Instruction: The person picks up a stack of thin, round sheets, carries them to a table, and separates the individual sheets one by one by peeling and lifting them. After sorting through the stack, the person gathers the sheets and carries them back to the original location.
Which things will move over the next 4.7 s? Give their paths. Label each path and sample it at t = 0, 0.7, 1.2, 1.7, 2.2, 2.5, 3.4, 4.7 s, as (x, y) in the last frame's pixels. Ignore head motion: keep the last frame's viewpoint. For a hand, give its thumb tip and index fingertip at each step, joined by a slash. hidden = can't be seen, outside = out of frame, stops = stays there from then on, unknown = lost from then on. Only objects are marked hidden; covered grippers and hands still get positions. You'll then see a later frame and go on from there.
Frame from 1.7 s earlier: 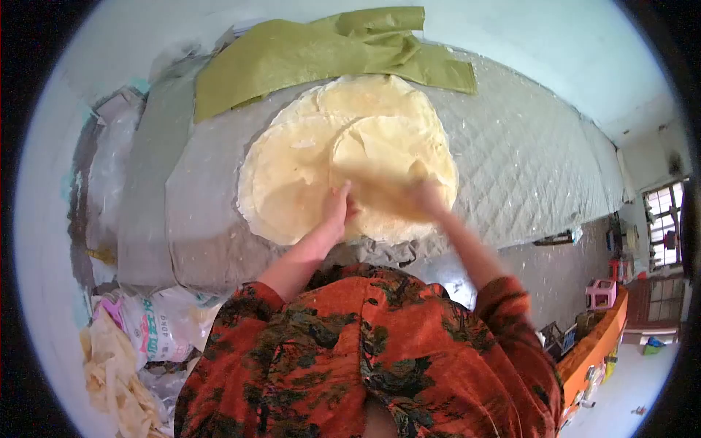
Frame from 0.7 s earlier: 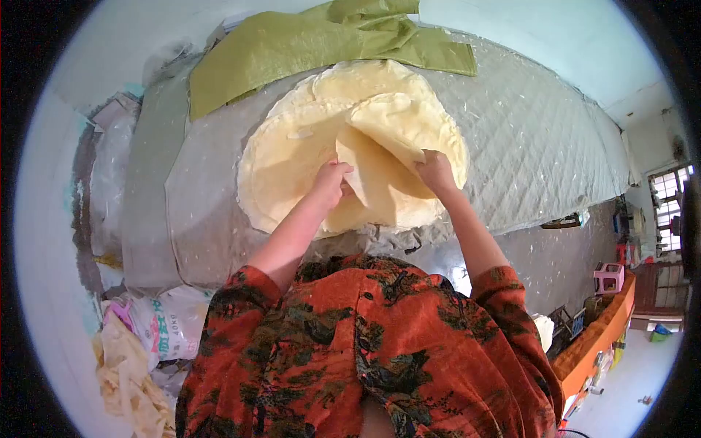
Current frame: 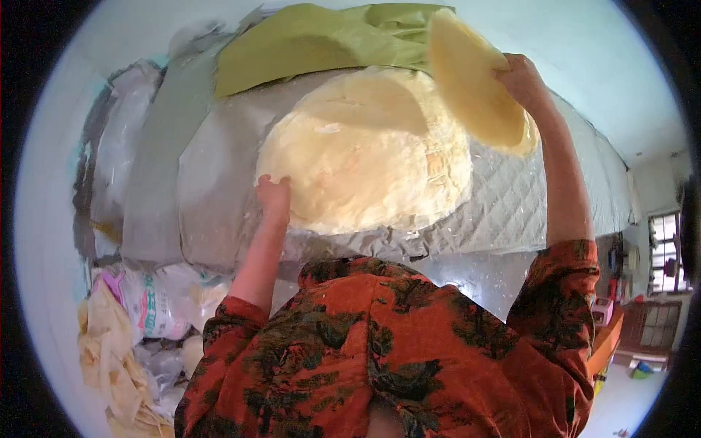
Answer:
stack of thin round pale yellow sheets: (480, 85) (329, 153) (377, 52) (338, 138) (338, 140) (342, 152) (319, 151) (321, 152)
left hand: (286, 177)/(272, 174) (295, 189)/(306, 186) (273, 202)/(263, 201) (305, 187)/(301, 197) (306, 183)/(321, 178) (303, 182)/(317, 178) (282, 209)/(281, 213) (287, 203)/(298, 195)
right hand: (489, 75)/(489, 74) (321, 196)/(327, 187) (386, 54)/(392, 51) (357, 130)/(361, 124) (358, 185)/(350, 180) (346, 201)/(346, 192) (332, 181)/(332, 180) (323, 189)/(332, 186)

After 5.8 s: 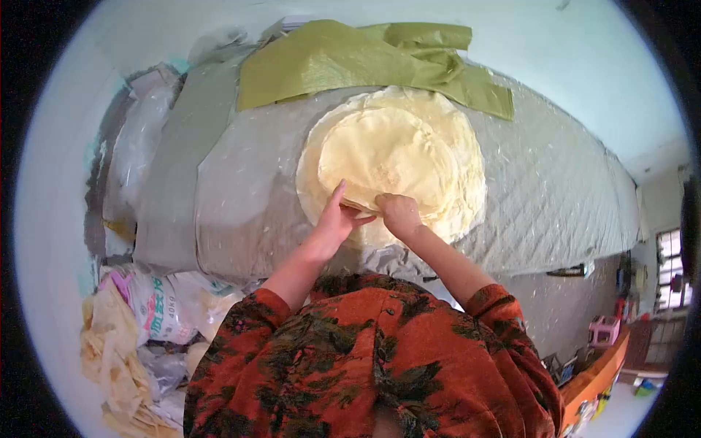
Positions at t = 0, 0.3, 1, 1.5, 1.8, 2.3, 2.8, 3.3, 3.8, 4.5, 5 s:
stack of thin round pale yellow sheets: (383, 159) (393, 163) (395, 169) (386, 172) (387, 168) (418, 164) (412, 155) (408, 159) (410, 160) (415, 155) (433, 95)
left hand: (341, 182)/(360, 185) (362, 194)/(363, 189) (349, 193)/(349, 184) (334, 185)/(330, 165) (335, 178)/(331, 161) (402, 113)/(396, 96) (360, 137)/(358, 125) (354, 139)/(347, 142) (354, 145)/(343, 142) (370, 158)/(364, 155) (337, 120)/(346, 126)
right hand: (384, 208)/(383, 204) (432, 227)/(411, 229) (440, 198)/(439, 190) (463, 168)/(443, 169) (443, 168)/(443, 161) (456, 189)/(449, 188) (466, 182)/(465, 176) (471, 162)/(458, 168) (454, 174)/(469, 170) (415, 218)/(427, 172) (475, 82)/(466, 64)

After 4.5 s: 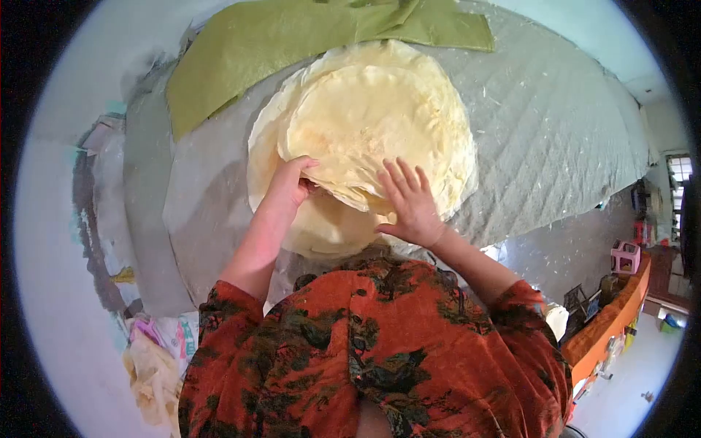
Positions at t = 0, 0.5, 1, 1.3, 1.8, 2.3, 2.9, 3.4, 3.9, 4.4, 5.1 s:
stack of thin round pale yellow sheets: (372, 137) (346, 81) (381, 163) (393, 163) (404, 167) (396, 177) (408, 178) (530, 260) (591, 339) (582, 357) (577, 345)
left hand: (315, 161)/(312, 155) (257, 139)/(276, 132) (302, 162)/(320, 157) (325, 174)/(326, 163) (322, 183)/(321, 166) (323, 180)/(326, 166) (323, 177)/(324, 166) (358, 178)/(357, 157) (577, 283)/(579, 266) (587, 333)/(588, 328) (562, 317)/(561, 312)
right hand: (383, 225)/(384, 170) (412, 39)/(391, 10) (456, 143)/(449, 141) (452, 148)/(451, 141) (451, 203)/(452, 211) (445, 208)/(448, 217) (470, 209)/(448, 196) (468, 192)/(469, 170) (558, 329)/(558, 322) (560, 379)/(559, 378) (531, 360)/(528, 361)

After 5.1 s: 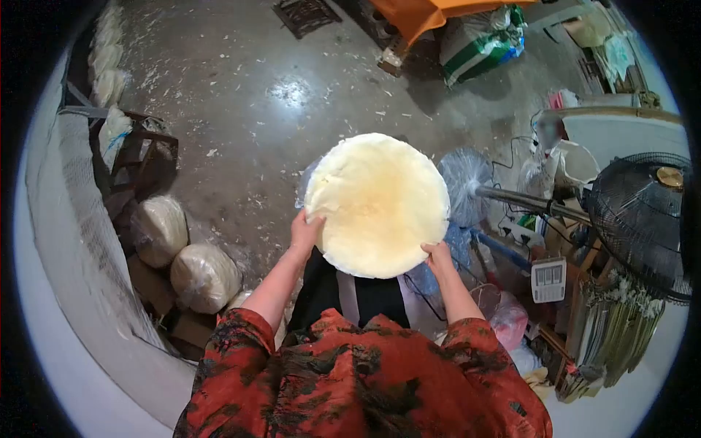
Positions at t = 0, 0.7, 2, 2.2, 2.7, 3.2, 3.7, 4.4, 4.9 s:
stack of thin round pale yellow sheets: (377, 206) (370, 203) (348, 424) (348, 424) hidden hidden hidden hidden hidden
left hand: (322, 220)/(315, 209) (338, 192)/(319, 170) outside outside outside outside outside outside outside
right hand: (424, 244)/(428, 233) (416, 191)/(430, 169) (303, 376)/(302, 373) outside outside outside outside outside outside

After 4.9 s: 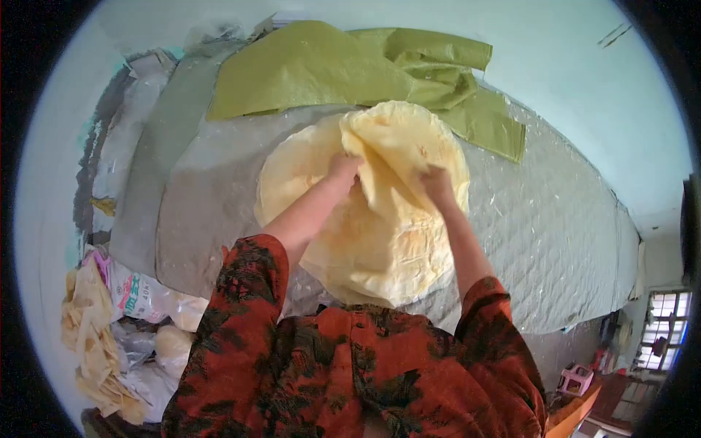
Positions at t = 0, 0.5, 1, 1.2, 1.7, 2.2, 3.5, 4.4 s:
bunch of thin round sheets with brown spots: (403, 151) (373, 188) (397, 143) (385, 186) (387, 183) (391, 162) (352, 159) (372, 102)
left hand: (365, 159)/(362, 158) (319, 239)/(325, 232) (332, 232)/(333, 226) (335, 230)/(336, 222) (338, 230)/(336, 221) (331, 236)/(335, 227) (284, 227)/(286, 217) (278, 219)/(274, 217)
right hand: (424, 174)/(423, 166) (374, 238)/(365, 231) (397, 203)/(384, 192) (364, 233)/(364, 229) (379, 213)/(385, 211) (373, 225)/(366, 217) (342, 194)/(339, 188) (352, 164)/(345, 157)

